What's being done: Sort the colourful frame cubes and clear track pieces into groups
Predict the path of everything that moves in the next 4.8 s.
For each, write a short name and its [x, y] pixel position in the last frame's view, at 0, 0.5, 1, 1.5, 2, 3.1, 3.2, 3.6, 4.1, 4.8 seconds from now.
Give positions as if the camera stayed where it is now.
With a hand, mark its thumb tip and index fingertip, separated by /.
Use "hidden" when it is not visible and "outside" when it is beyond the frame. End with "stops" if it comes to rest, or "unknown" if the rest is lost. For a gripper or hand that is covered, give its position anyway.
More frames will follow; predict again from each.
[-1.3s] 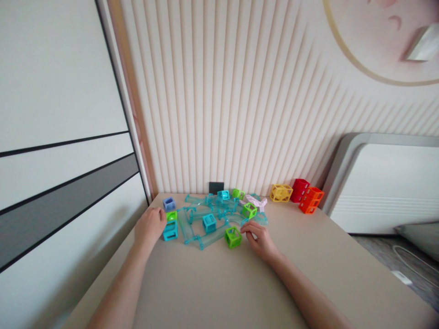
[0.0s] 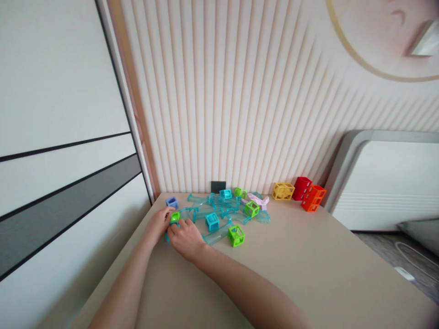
teal frame cube: [169, 234] [170, 235] [175, 234] [231, 222] [247, 212] [240, 216] [239, 217] [233, 222] [223, 229] [221, 229]
teal frame cube: [212, 222] [212, 222] [212, 222] [212, 222] [212, 221] [219, 227] [221, 231] [220, 242] [211, 240] [209, 239]
left hand: [170, 214]/[175, 211] [171, 215]/[177, 215] [174, 216]/[178, 214] [195, 217]/[201, 211] [209, 227]/[210, 211] [214, 232]/[217, 217] [216, 237]/[221, 220] [214, 236]/[224, 221] [216, 232]/[221, 220] [214, 228]/[219, 223]
right hand: [170, 235]/[171, 233] [173, 238]/[174, 239] [183, 232]/[182, 232] [240, 223]/[235, 221] [250, 215]/[250, 213] [249, 219]/[246, 217] [248, 219]/[244, 218] [243, 223]/[239, 225] [233, 234]/[228, 234] [228, 235]/[223, 233]

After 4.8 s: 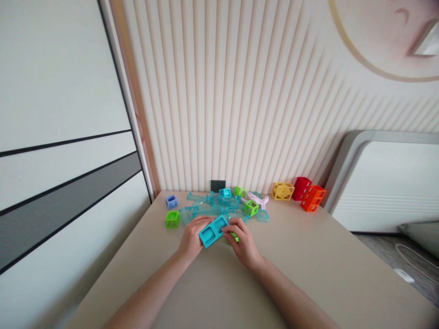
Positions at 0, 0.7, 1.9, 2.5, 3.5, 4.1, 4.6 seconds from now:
teal frame cube: [225, 194] [225, 194] [230, 182] [235, 213] [230, 220] [230, 223] [232, 225]
right hand: [226, 233]/[222, 231] [232, 199]/[231, 197] [228, 187]/[232, 176] [233, 220]/[238, 205] [230, 231]/[230, 215] [228, 234]/[230, 208] [230, 227]/[232, 203]

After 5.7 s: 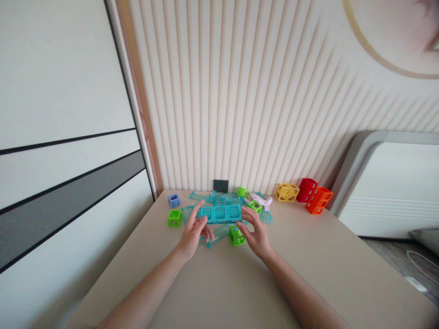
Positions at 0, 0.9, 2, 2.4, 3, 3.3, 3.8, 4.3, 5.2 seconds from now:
teal frame cube: [220, 214] [221, 221] [221, 221] [222, 221] [222, 221] [222, 220] [222, 223] [223, 219] [223, 217]
teal frame cube: [234, 213] [234, 220] [235, 222] [236, 221] [236, 221] [236, 219] [237, 222] [236, 218] [237, 217]
left hand: [207, 216]/[202, 201] [215, 224]/[206, 204] [213, 224]/[202, 202] [216, 226]/[205, 202] [216, 224]/[207, 203] [215, 223]/[204, 201] [216, 226]/[210, 206] [216, 227]/[209, 205] [214, 223]/[213, 221]
right hand: [238, 224]/[241, 209] [231, 226]/[234, 205] [230, 234]/[230, 212] [229, 225]/[232, 205] [230, 227]/[236, 203] [229, 231]/[235, 204] [229, 229]/[234, 205] [233, 222]/[234, 205] [233, 224]/[242, 201]

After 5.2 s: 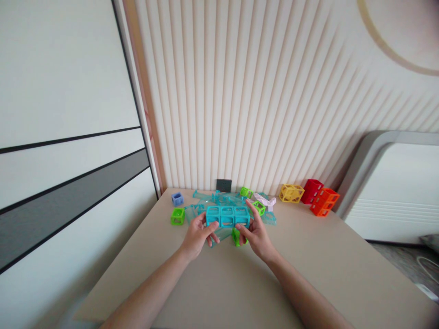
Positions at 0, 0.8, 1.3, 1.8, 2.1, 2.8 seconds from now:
teal frame cube: [241, 217] [243, 221] [244, 221] [244, 224] [244, 225] [245, 219]
left hand: [218, 222]/[216, 220] [224, 229]/[216, 227] [223, 229]/[215, 228] [223, 231]/[217, 234] stops
right hand: [237, 223]/[246, 200] [236, 229]/[239, 207] [236, 229]/[238, 208] [235, 235]/[237, 212] [235, 235]/[235, 216] [238, 231]/[240, 213]

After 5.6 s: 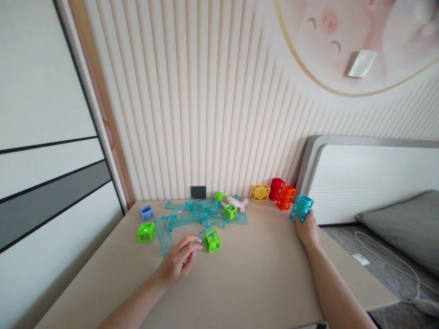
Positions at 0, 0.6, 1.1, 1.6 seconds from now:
left hand: [192, 252]/[201, 250] [197, 255]/[207, 253] [201, 259]/[211, 252] [216, 252]/[221, 231]

